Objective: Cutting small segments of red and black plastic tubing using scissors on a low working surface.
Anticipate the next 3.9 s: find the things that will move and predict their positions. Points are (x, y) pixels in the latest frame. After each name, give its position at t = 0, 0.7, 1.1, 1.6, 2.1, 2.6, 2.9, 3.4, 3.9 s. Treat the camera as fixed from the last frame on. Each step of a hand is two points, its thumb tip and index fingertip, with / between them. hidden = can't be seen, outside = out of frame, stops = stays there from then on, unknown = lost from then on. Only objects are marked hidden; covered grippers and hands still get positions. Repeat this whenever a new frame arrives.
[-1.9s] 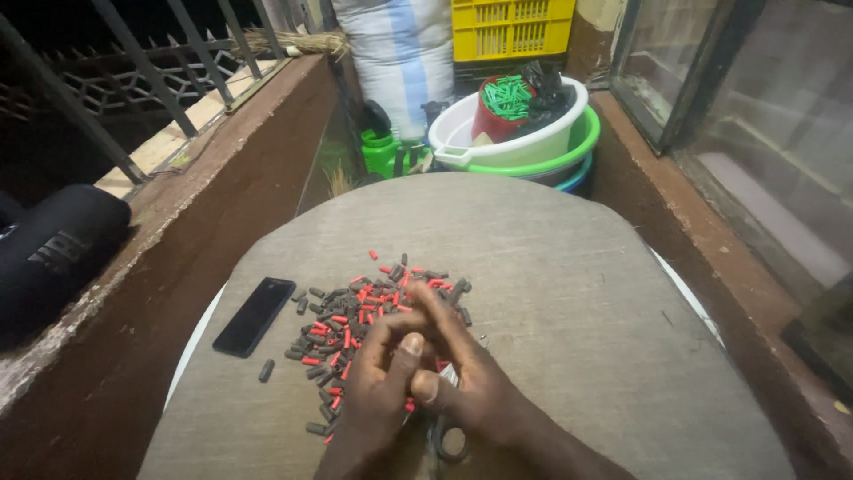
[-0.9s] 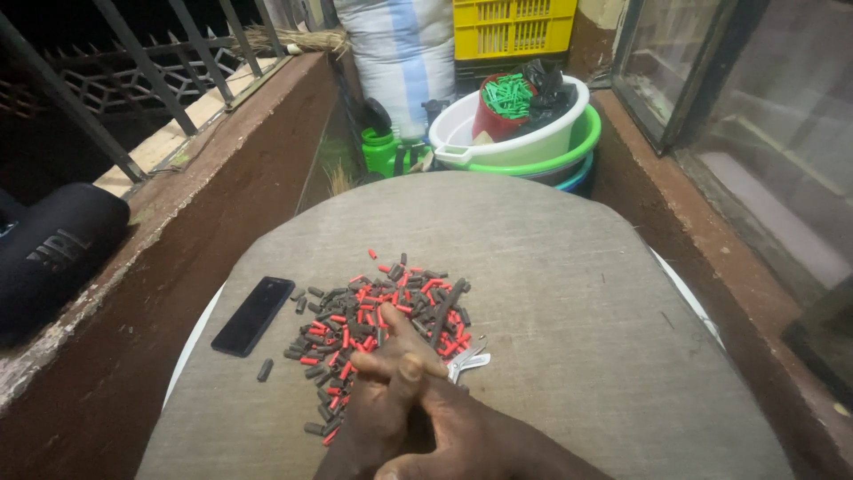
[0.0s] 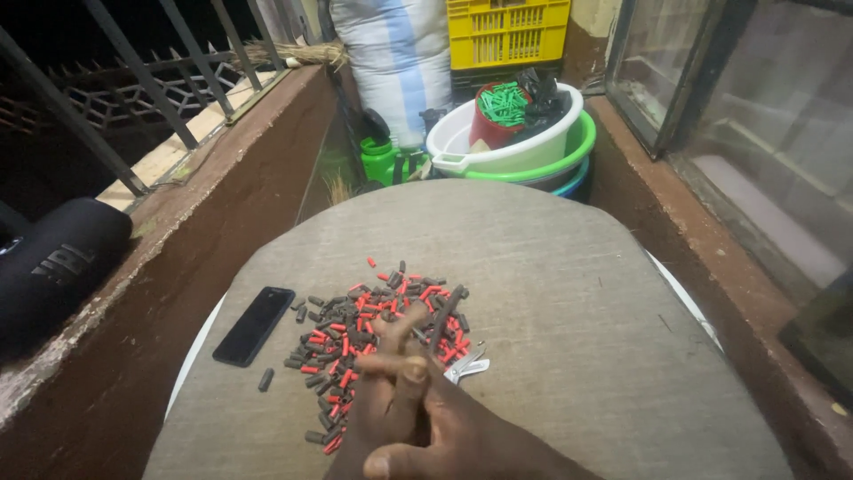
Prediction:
left hand: (417, 364)/(423, 311) (447, 376)/(425, 303) (429, 387)/(404, 298) (400, 371)/(422, 313) (421, 354)/(395, 289) (379, 349)/(380, 293) (407, 352)/(385, 294) (401, 350)/(394, 300) (387, 352)/(399, 323)
right hand: (376, 469)/(363, 363) (404, 392)/(428, 296) (374, 422)/(380, 330) (381, 418)/(379, 362) (383, 418)/(389, 307) (377, 426)/(389, 311) (378, 425)/(389, 306) (381, 422)/(389, 313) (376, 434)/(378, 326)

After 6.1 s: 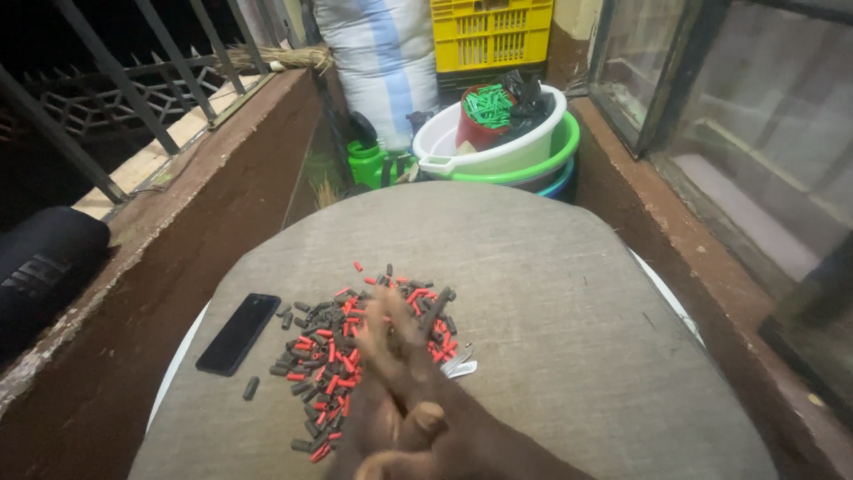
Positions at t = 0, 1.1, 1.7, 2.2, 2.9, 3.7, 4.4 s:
long black plastic tube: (433, 313) (433, 313) (433, 313) (433, 313) (433, 313) (423, 366) (367, 313)
right hand: (368, 479)/(387, 318) (442, 324)/(488, 363) (406, 364)/(449, 266) (448, 342)/(423, 292) (458, 341)/(441, 352) (463, 326)/(458, 334) (459, 349)/(453, 333)

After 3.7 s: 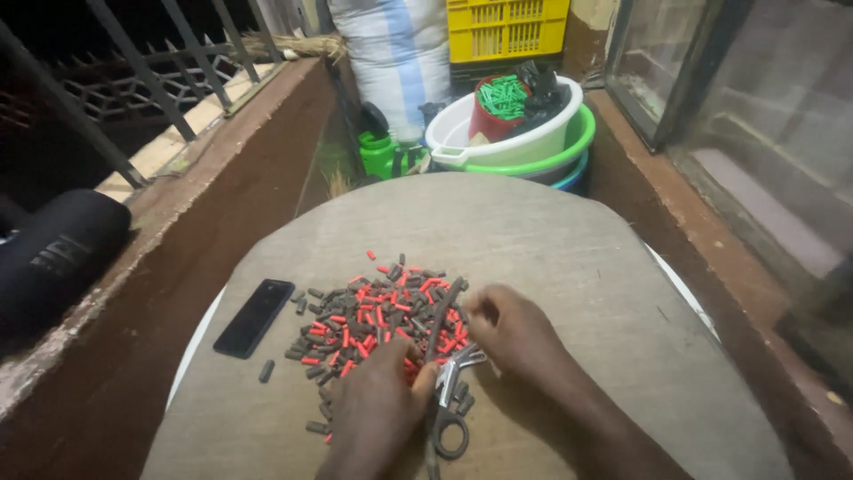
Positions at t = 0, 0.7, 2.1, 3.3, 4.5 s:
black-handled scissors: (449, 396) (458, 368) (391, 383) (439, 374) (409, 371)
long black plastic tube: (431, 357) (376, 303) (380, 279) (346, 303) (377, 330)
left hand: (435, 364)/(417, 376) (390, 341)/(397, 308) (384, 338)/(391, 346) (327, 342)/(338, 291) (374, 348)/(374, 332)
right hand: (471, 319)/(466, 326) (467, 341)/(461, 325) (419, 422)/(393, 397) (431, 388)/(412, 355) (400, 413)/(405, 396)

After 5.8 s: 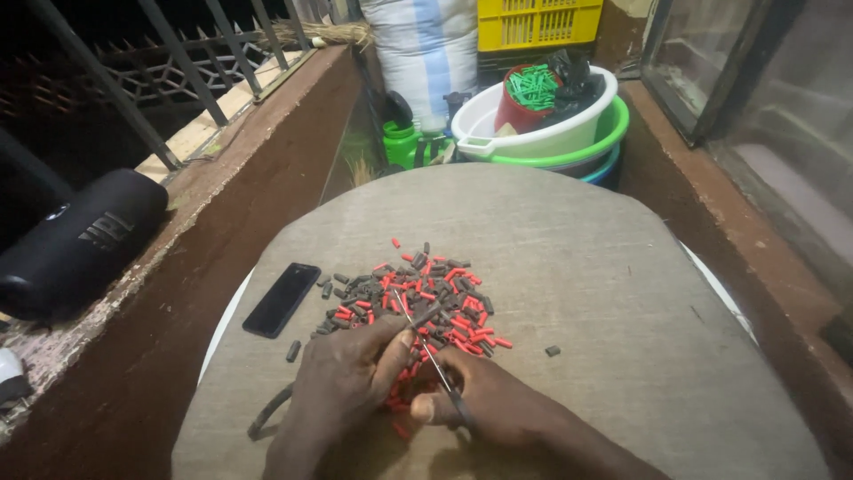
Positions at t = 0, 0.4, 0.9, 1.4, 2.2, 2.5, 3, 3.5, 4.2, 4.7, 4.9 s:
long black plastic tube: (411, 324) (410, 319) (415, 328) (415, 321) (280, 405) (285, 408) (414, 324) stops
left hand: (403, 339)/(400, 348) (402, 334)/(393, 347) (406, 342)/(399, 358) (409, 338)/(407, 348) (389, 332)/(396, 317) (394, 329)/(399, 317) (405, 337)/(410, 327) (403, 340)/(405, 340) (401, 338)/(396, 354) (398, 337)/(387, 360) (394, 339)/(385, 359)
right hand: (412, 405)/(410, 384) (411, 400)/(434, 400) (404, 414)/(404, 397) (419, 404)/(431, 401) (407, 401)/(424, 391) (406, 409)/(419, 398) (407, 415)/(413, 409) (401, 413)/(403, 372) (398, 415)/(399, 382) (402, 405)/(404, 395) (398, 407)/(390, 400)

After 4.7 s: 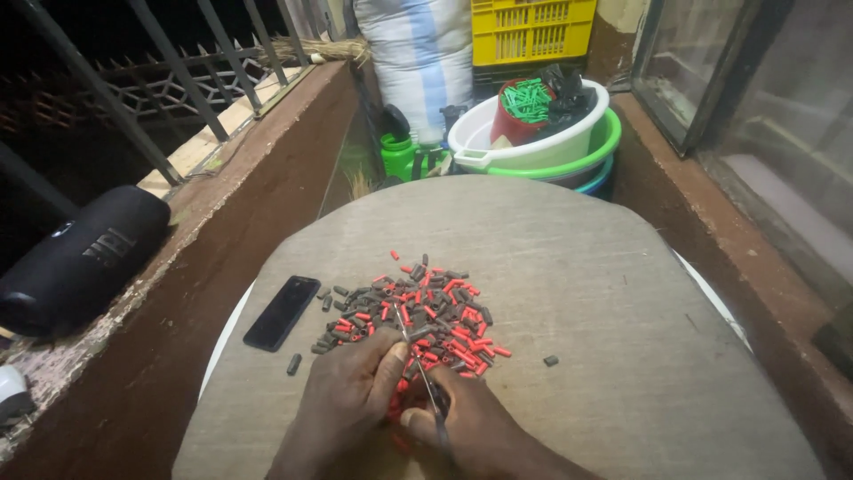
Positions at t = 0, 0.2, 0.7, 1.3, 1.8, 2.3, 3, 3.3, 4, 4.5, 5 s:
long black plastic tube: (413, 336) (410, 337) (412, 341) (405, 347) (403, 354) (407, 350) (382, 326) (407, 336) (418, 344) (408, 342) (406, 349)
left hand: (400, 350)/(389, 372) (396, 352)/(387, 371) (401, 357)/(381, 381) (397, 355)/(370, 382) (396, 363)/(374, 393) (398, 358)/(377, 390) (372, 337)/(390, 318) (390, 349)/(402, 349) (409, 358)/(400, 375) (398, 352)/(378, 381) (396, 357)/(379, 385)
right hand: (404, 417)/(407, 408) (401, 420)/(393, 413) (398, 417)/(392, 405) (423, 424)/(423, 424) (396, 447)/(419, 429) (412, 433)/(411, 424) (394, 417)/(411, 401) (390, 427)/(403, 409) (400, 428)/(396, 404) (402, 433)/(404, 411) (407, 427)/(423, 411)

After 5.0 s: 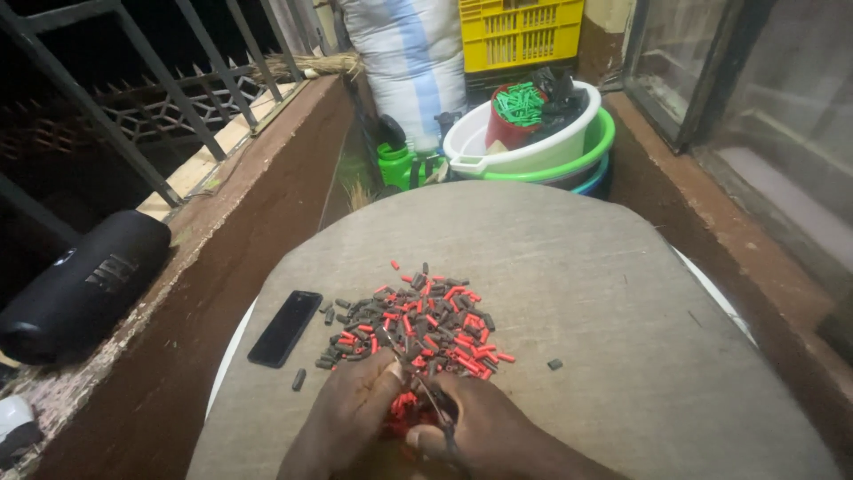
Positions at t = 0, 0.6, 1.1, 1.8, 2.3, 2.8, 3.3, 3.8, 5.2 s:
black-handled scissors: (425, 391) (443, 375) (451, 361) (443, 391) (440, 393) (432, 397) (429, 398) (432, 404) (430, 409)
long black plastic tube: (407, 359) (403, 364) (400, 339) (410, 347) (416, 346) (405, 348) (404, 356) (410, 363) (413, 363)
left hand: (397, 367)/(381, 397) (388, 376)/(417, 386) (390, 353)/(412, 336) (401, 361)/(410, 371) (400, 363)/(410, 372) (392, 363)/(386, 394) (395, 366)/(393, 392) (397, 370)/(389, 400) (402, 378)/(393, 406)
right hand: (411, 438)/(426, 421) (417, 409)/(419, 393) (418, 395)/(430, 378) (407, 446)/(416, 411) (403, 440)/(419, 398) (401, 439)/(410, 417) (417, 430)/(429, 421) (392, 457)/(397, 411) (392, 458)/(393, 396)

